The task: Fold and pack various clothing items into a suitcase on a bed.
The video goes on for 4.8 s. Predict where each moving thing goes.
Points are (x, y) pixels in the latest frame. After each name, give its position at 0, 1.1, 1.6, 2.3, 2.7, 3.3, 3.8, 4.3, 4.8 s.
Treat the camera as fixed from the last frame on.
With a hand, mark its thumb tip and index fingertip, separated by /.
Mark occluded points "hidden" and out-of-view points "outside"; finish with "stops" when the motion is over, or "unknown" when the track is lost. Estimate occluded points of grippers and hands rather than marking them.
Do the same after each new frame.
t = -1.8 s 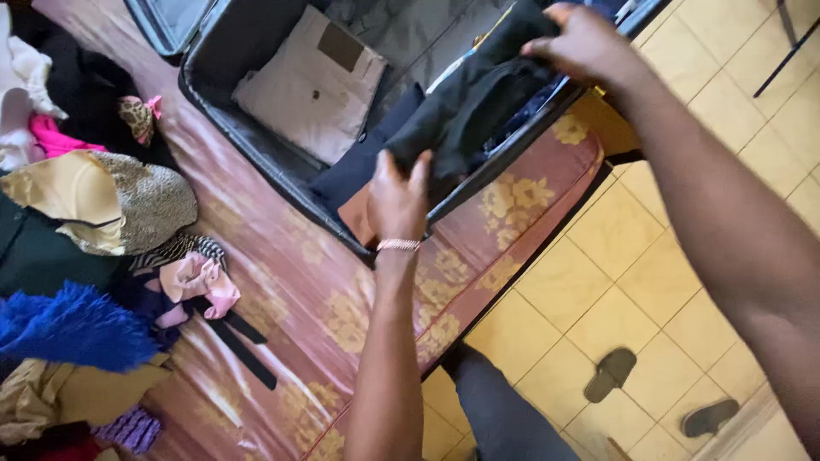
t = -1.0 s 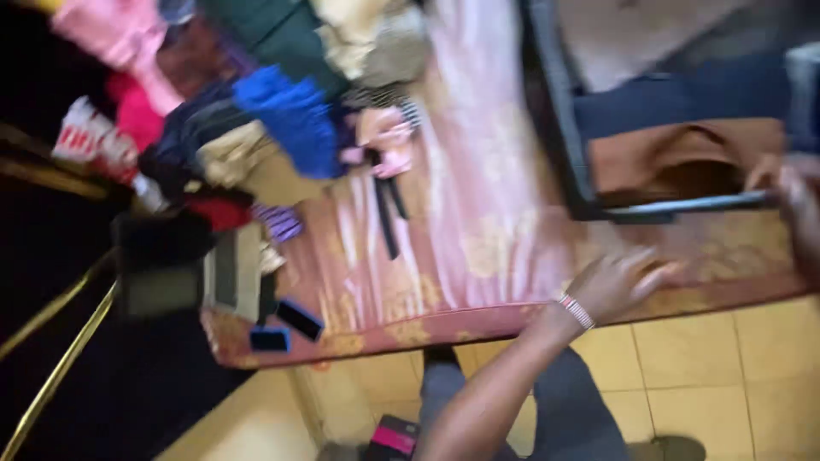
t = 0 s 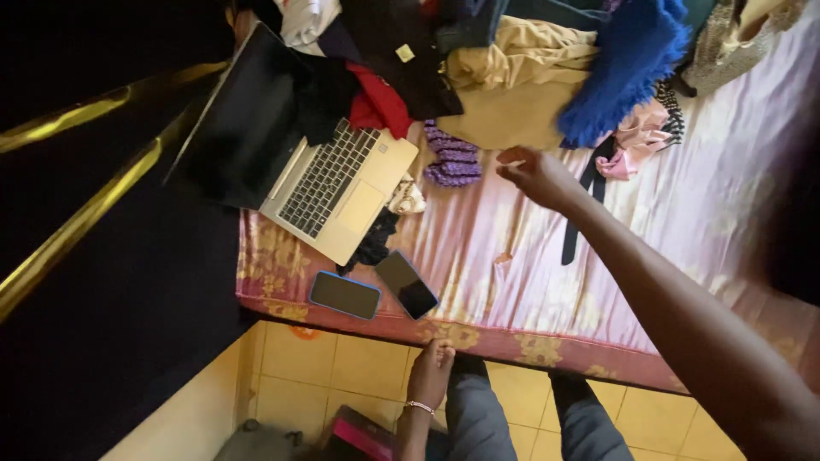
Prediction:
black T-shirt with yellow print: (400, 54) (450, 211) outside outside outside (720, 427) (703, 372) (710, 412) (764, 444)
left hand: (452, 348)/(448, 344) (479, 302)/(489, 260) outside outside outside (665, 456)/(629, 421) (601, 359)/(612, 314) outside outside/(720, 436)
right hand: (498, 169)/(499, 158) (507, 297)/(505, 271) outside/(690, 454) outside outside outside outside outside outside

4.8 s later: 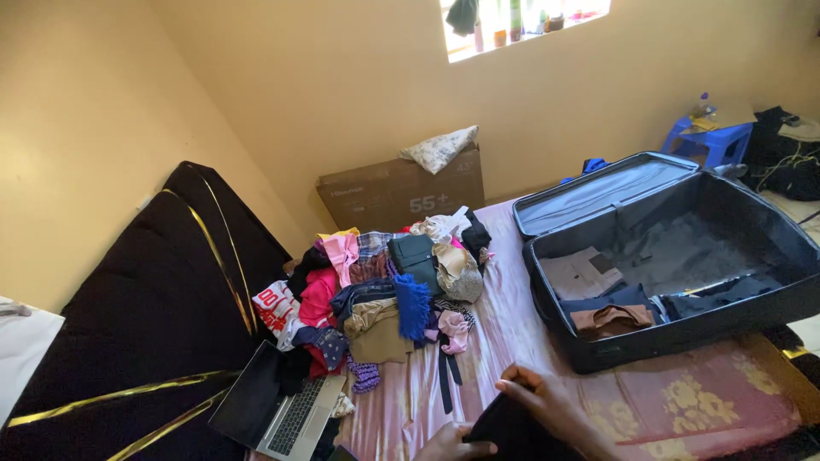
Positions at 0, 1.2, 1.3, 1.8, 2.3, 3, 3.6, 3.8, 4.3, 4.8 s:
black T-shirt with yellow print: (512, 433) (509, 404) (506, 393) (503, 385) outside (489, 444) (486, 438) (484, 440) (483, 433) (492, 429)
left hand: (491, 453)/(494, 441) (432, 398)/(434, 398) (416, 392)/(418, 377) (375, 404)/(379, 388) outside (420, 416)/(418, 422) (431, 419)/(418, 407) (403, 438)/(392, 429) (550, 440)/(542, 419) (544, 436)/(535, 422)
right hand: (501, 390)/(504, 395) (552, 347)/(545, 345) (562, 342)/(555, 339) (568, 356)/(563, 346) (594, 460)/(589, 455) (537, 383)/(541, 384) (570, 394)/(571, 395) (574, 390)/(573, 391) (534, 379)/(544, 387) (577, 385)/(587, 393)

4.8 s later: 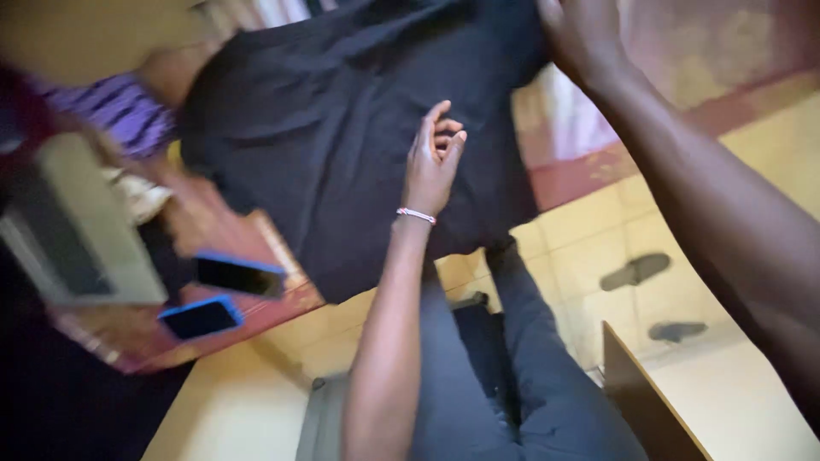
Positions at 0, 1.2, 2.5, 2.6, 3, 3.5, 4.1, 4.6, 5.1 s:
black T-shirt with yellow print: (365, 141) (347, 167) (314, 165) (355, 154) (343, 163) (389, 150) (442, 121) (451, 120) (393, 130)
left hand: (466, 139)/(444, 103) (122, 177)/(141, 175) (184, 192)/(190, 173) (226, 195)/(232, 178) (259, 190)/(262, 185) (353, 146)/(355, 138) outside outside (306, 44)/(314, 42)
right hand: outside/(551, 3) (238, 179)/(227, 147) (207, 129)/(203, 144) (232, 140)/(235, 142) (252, 146)/(240, 108) (500, 136)/(492, 136) (497, 65)/(512, 77) (512, 66)/(526, 62) (460, 131)/(462, 105)

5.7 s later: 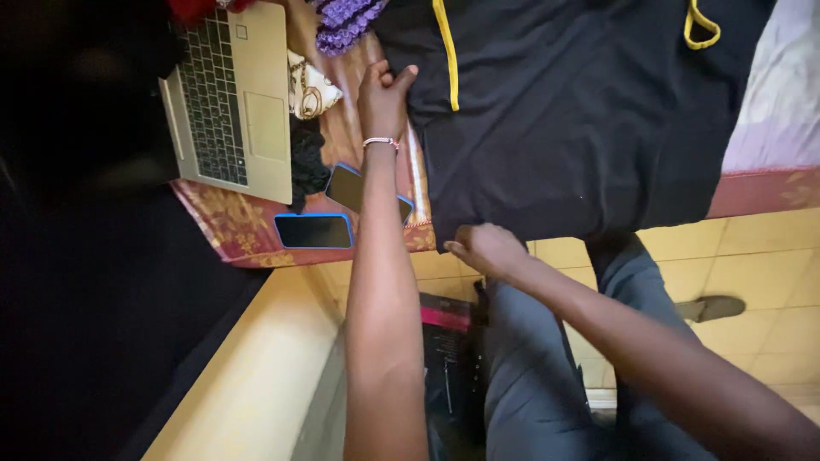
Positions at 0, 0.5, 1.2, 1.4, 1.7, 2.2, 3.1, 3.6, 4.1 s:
black T-shirt with yellow print: (570, 109) (573, 98) (592, 93) (593, 96) (592, 92) (564, 92) (568, 73) (552, 69) (541, 87)
left hand: (414, 69)/(391, 65) (428, 51)/(415, 55) (479, 179)/(474, 182) (490, 241)/(479, 222) (496, 251)/(490, 248) (519, 265)/(507, 269) outside outside/(566, 11) (600, 115)/(595, 125)
right hand: (446, 247)/(460, 245) (440, 237)/(455, 239) (496, 212)/(496, 219) (500, 209)/(498, 218) (502, 209)/(502, 211) (505, 241)/(508, 235) (665, 149)/(676, 131) (650, 163)/(655, 148) (649, 202)/(661, 176)

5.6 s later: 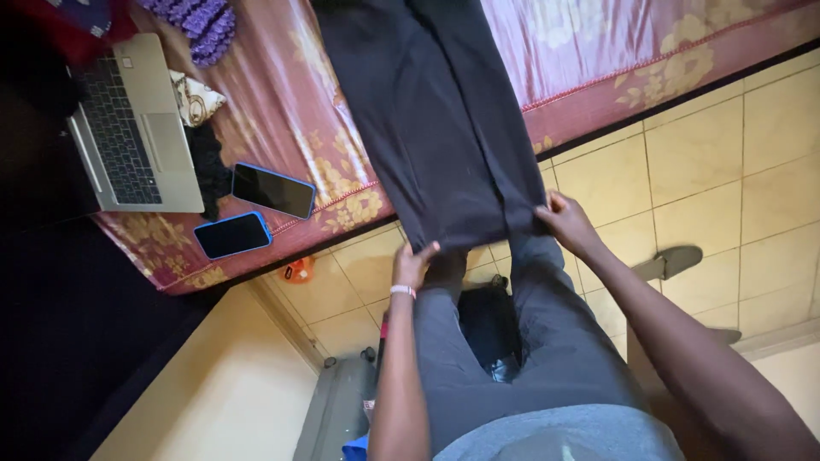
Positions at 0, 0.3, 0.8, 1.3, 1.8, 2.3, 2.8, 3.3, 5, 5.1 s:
black T-shirt with yellow print: (438, 115) (448, 164) (413, 110) (401, 96) (397, 77) (431, 172) (428, 142) (418, 72) (453, 186) (453, 193)
left hand: (439, 244)/(429, 238) (439, 288)/(421, 280) (354, 165)/(358, 166) (301, 81)/(284, 67) (387, 171)/(391, 133) (386, 230)/(391, 219) (376, 150)/(356, 126) (360, 142)/(355, 123) (372, 208)/(366, 192) (391, 186)/(381, 169)
right hand: (536, 209)/(551, 215) (554, 245)/(558, 222) (496, 108)/(484, 120) (450, 8)/(455, 1) (476, 134)/(455, 112) (502, 189)/(502, 185) (466, 106)/(476, 85) (489, 99)/(488, 71) (524, 181)/(516, 172) (533, 184)/(522, 172)

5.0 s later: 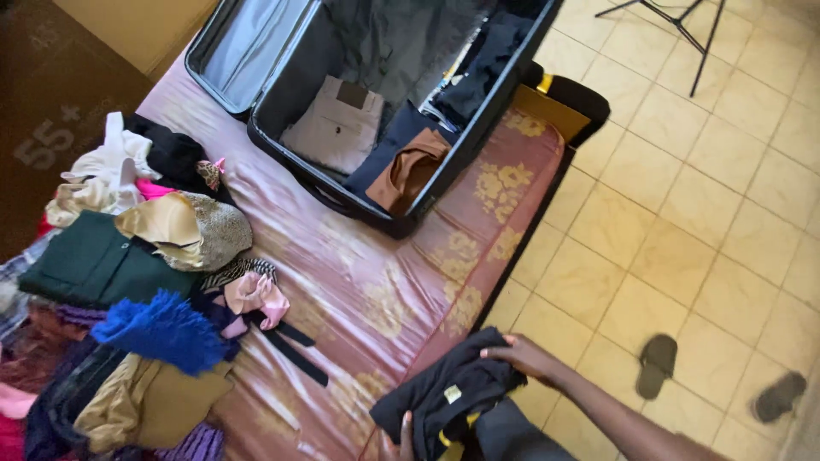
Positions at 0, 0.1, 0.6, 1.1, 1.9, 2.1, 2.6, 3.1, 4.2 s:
black T-shirt with yellow print: (448, 391) (450, 397) (484, 418) (561, 379) (533, 324) (513, 329) (516, 229) (459, 77) (462, 111)
left hand: (405, 448)/(396, 437) (408, 420)/(395, 411) (428, 430)/(410, 416) (492, 375)/(478, 358) (465, 362)/(448, 340) (453, 358)/(428, 343) (465, 265)/(451, 259) (432, 110)/(423, 116) (458, 141)/(453, 149)
right hand: (484, 358)/(479, 353) (487, 357)/(480, 352) (553, 405)/(529, 376) (645, 363)/(618, 343) (611, 290)/(581, 277) (587, 293)/(562, 278) (567, 172)/(562, 160) (481, 27)/(490, 10) (491, 88)/(493, 79)

